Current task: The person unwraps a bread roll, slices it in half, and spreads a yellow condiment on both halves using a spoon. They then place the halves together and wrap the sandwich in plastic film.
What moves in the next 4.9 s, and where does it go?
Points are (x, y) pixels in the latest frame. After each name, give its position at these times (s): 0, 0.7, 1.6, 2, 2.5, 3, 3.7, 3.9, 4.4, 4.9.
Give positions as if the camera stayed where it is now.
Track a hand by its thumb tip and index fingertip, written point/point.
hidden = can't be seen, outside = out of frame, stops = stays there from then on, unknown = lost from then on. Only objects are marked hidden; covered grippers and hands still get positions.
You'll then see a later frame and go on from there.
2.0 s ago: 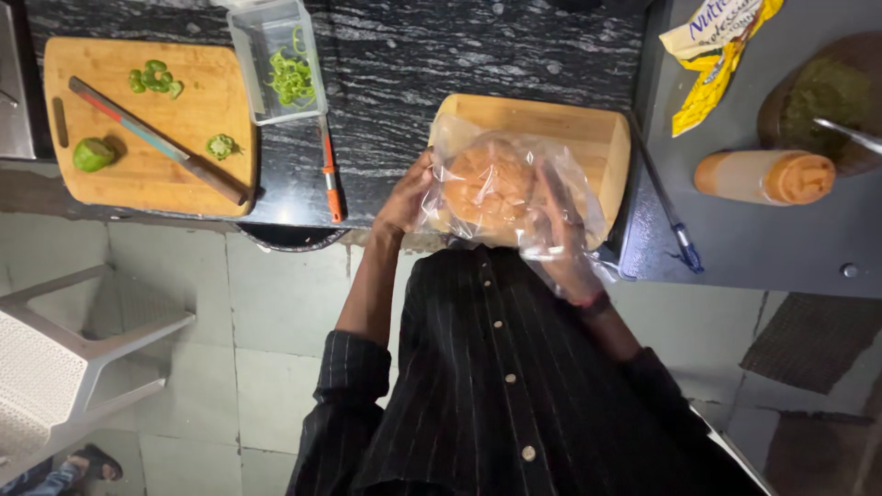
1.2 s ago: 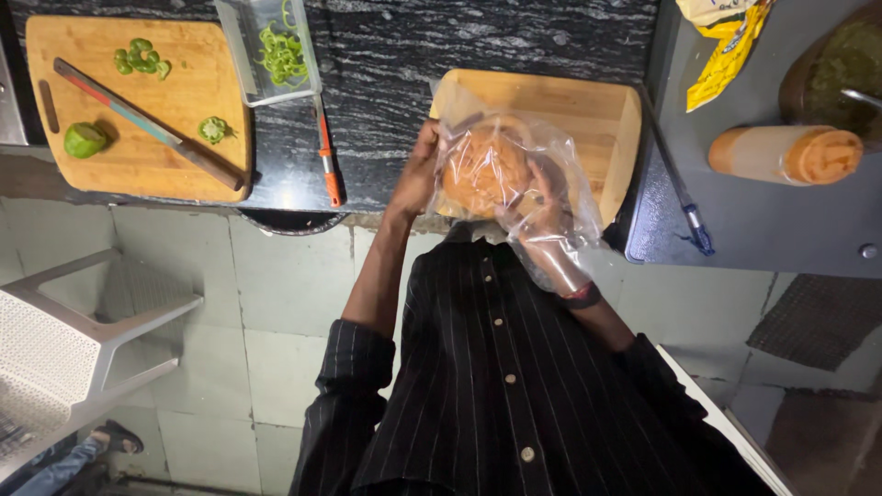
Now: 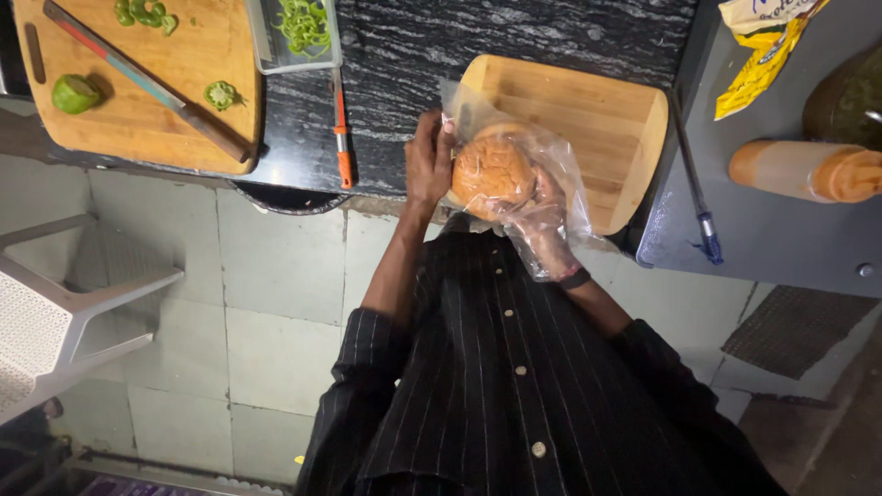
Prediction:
bread roll (and its larger half): (493, 176) (507, 169) (522, 165) (528, 174) (542, 193) (520, 186) (527, 172) (529, 157) (505, 135) (501, 136)
round bread roll: hidden hidden hidden hidden (518, 134) (502, 131) (464, 121) (472, 161) (456, 165) (435, 162)
clear plastic bag: (517, 179) (516, 169) (525, 162) (531, 171) (536, 161) (519, 159) (500, 146) (514, 152) (486, 137) (470, 134)
left hand: (451, 121)/(450, 109) (454, 155)/(443, 141) (472, 93)/(443, 69) (529, 79)/(523, 72) (505, 62)/(491, 66) (470, 75)/(465, 58) (545, 130)/(546, 122) (544, 96)/(547, 90) (520, 35)/(512, 30) (497, 193)/(464, 115)
right hand: (485, 195)/(525, 149) (504, 191)/(542, 147) (530, 170)/(538, 149) (528, 194)/(542, 154) (528, 214)/(557, 174) (506, 208)/(529, 173) (504, 209)/(530, 150) (532, 191)/(567, 139) (593, 210)/(592, 205) (495, 118)/(487, 94)

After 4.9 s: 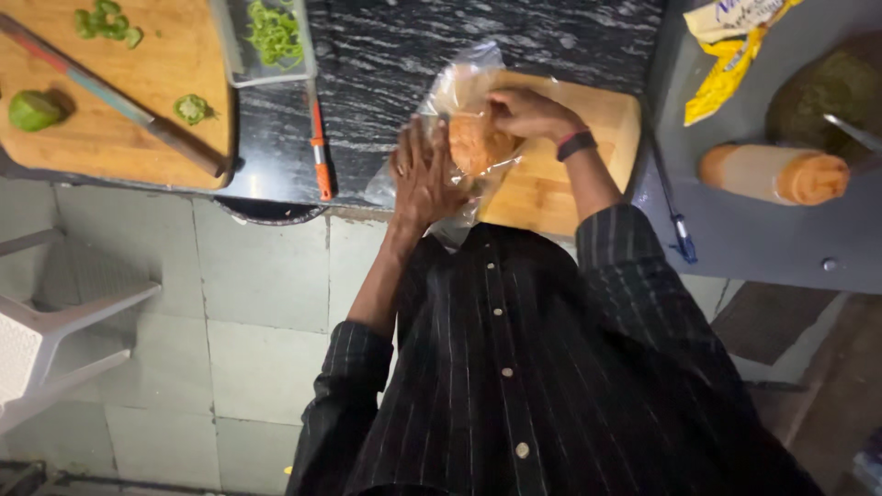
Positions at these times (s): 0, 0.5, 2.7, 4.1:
bread roll (and its larger half): (480, 141) (501, 148) (551, 156) (478, 169)
round bread roll: (413, 165) hidden outside hidden
clear plastic bag: (448, 138) (459, 142) outside (424, 75)
blue-handled knife: (668, 193) (668, 193) (668, 193) (560, 130)
left hand: (476, 196)/(442, 119) (467, 205)/(453, 126) (505, 47)/outside (474, 181)/(461, 144)
right hand: (473, 123)/(465, 99) (505, 158)/(509, 106) (652, 242)/(668, 229) (529, 174)/(535, 153)

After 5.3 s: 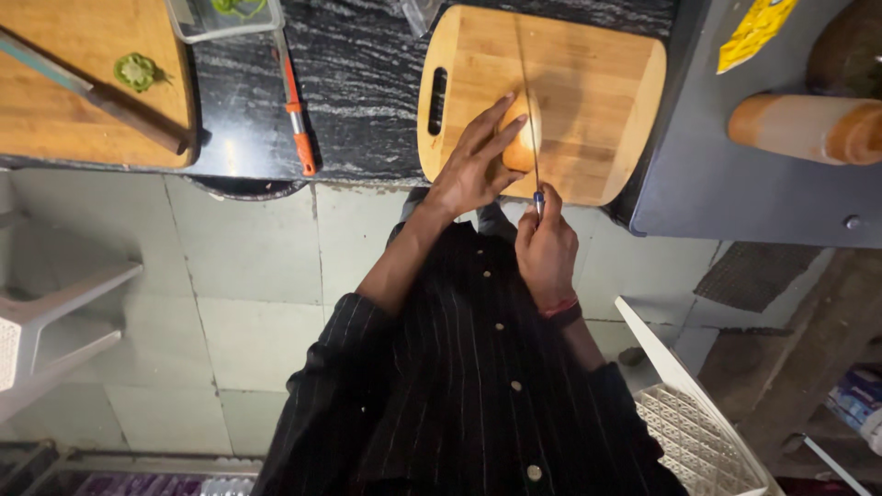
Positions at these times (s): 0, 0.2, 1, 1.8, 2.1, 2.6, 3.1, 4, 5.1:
bread roll (and its larger half): (518, 142) (519, 138) (521, 129) stops
blue-handled knife: (531, 127) (526, 118) (526, 131) (532, 133) (532, 134) (530, 123) (530, 146) (520, 136) (520, 137)
left hand: (520, 181)/(524, 115) (522, 178)/(523, 119) (525, 174)/(522, 114) (529, 171)/(525, 113) (529, 168)/(525, 110) (525, 175)/(529, 115) (520, 171)/(527, 116) (508, 160)/(518, 116) (516, 157)/(520, 111)
right hand: (532, 208)/(544, 183) (528, 215)/(534, 196) (525, 224)/(536, 211) (526, 227)/(544, 205) (524, 230)/(544, 215) (514, 223)/(538, 219) (519, 234)/(537, 234) (523, 220)/(538, 217) (512, 218)/(534, 214)

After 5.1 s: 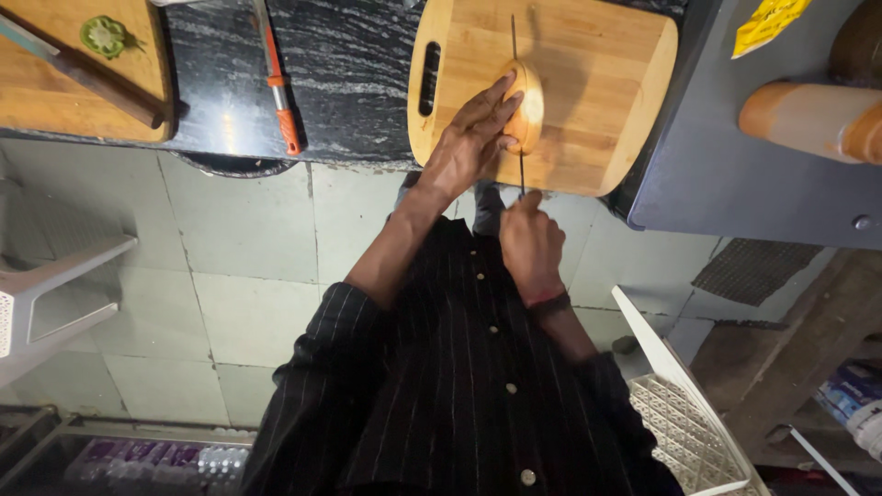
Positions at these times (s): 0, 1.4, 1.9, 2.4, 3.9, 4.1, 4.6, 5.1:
bread roll (and its larger half): (524, 107) (520, 108) (539, 92) (561, 90) (563, 41) (425, 44) (9, 179) outside
smaller bread roll half: hidden hidden (512, 90) (460, 95) (466, 37) (299, 134) (36, 184) outside
blue-handled knife: (520, 121) (508, 125) (519, 191) (645, 157) outside hidden hidden hidden
left hand: (515, 142)/(520, 93) (524, 162)/(509, 85) (546, 140)/(503, 65) (451, 113)/(432, 67) (463, 42)/(433, 15) (299, 142)/(256, 102) (31, 214)/(42, 166) outside
right hand: (508, 205)/(532, 202) (495, 191)/(521, 178) (522, 255)/(533, 255) (617, 216)/(629, 219) (544, 25)/outside (433, 49)/(422, 7) outside outside

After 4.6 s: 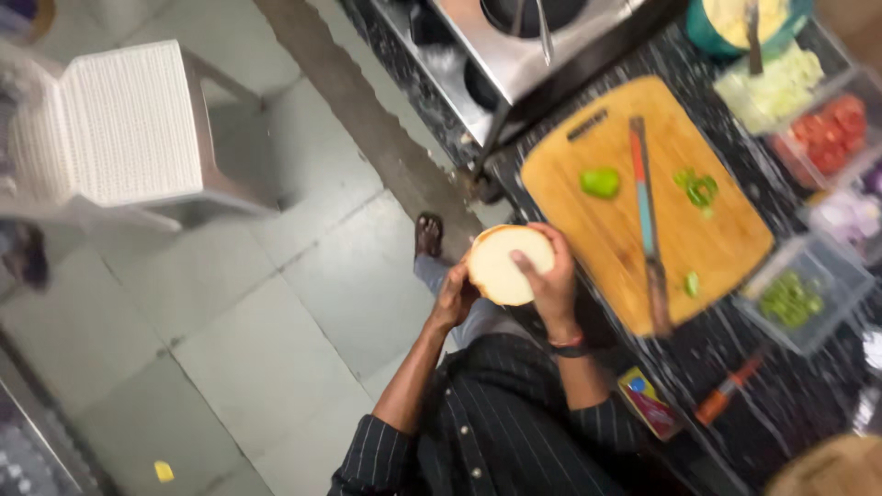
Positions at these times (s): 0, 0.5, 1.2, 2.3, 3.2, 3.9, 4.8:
bread roll (and its larger half): (510, 265) (393, 97) (332, 11) outside outside outside outside
smaller bread roll half: (482, 259) (409, 64) (366, 5) outside outside hidden hidden
left hand: (460, 271)/(491, 251) (375, 83)/(392, 76) outside outside outside outside outside
right hand: (513, 253)/(531, 228) (541, 35)/(555, 38) outside outside outside outside outside

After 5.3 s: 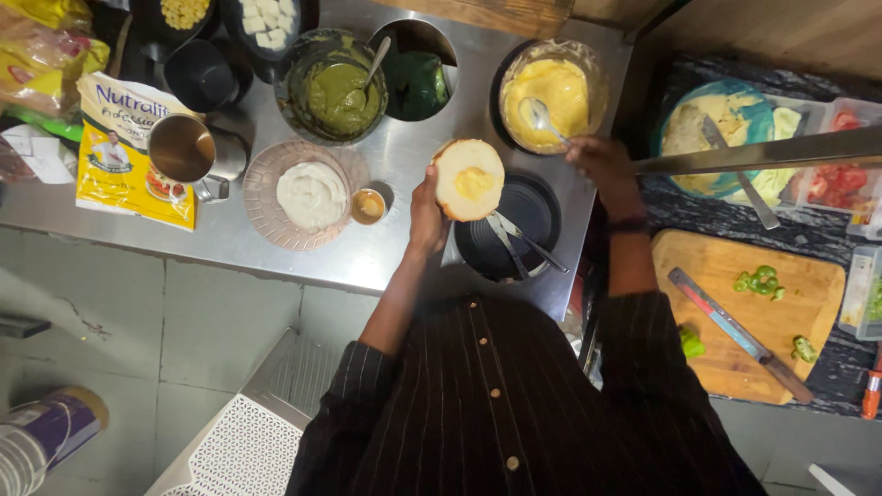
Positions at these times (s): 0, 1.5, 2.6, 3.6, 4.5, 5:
bread roll (and its larger half): (467, 180) (433, 223) (461, 239) (467, 198) (474, 210) (475, 214)
smaller bread roll half: hidden (416, 189) (398, 243) stops
metal spoon: (550, 127) (450, 166) (496, 159) (497, 228) (502, 202) (492, 229)
left hand: (429, 167)/(455, 165) (386, 205)/(419, 196) (388, 212)/(459, 184) (428, 184)/(444, 150) (429, 195)/(463, 157) (435, 180)/(483, 165)
right hand: (565, 145)/(560, 142) (437, 193)/(458, 193) (509, 198)/(494, 194) (528, 239)/(512, 230) (533, 222)/(522, 211) (527, 233)/(513, 221)

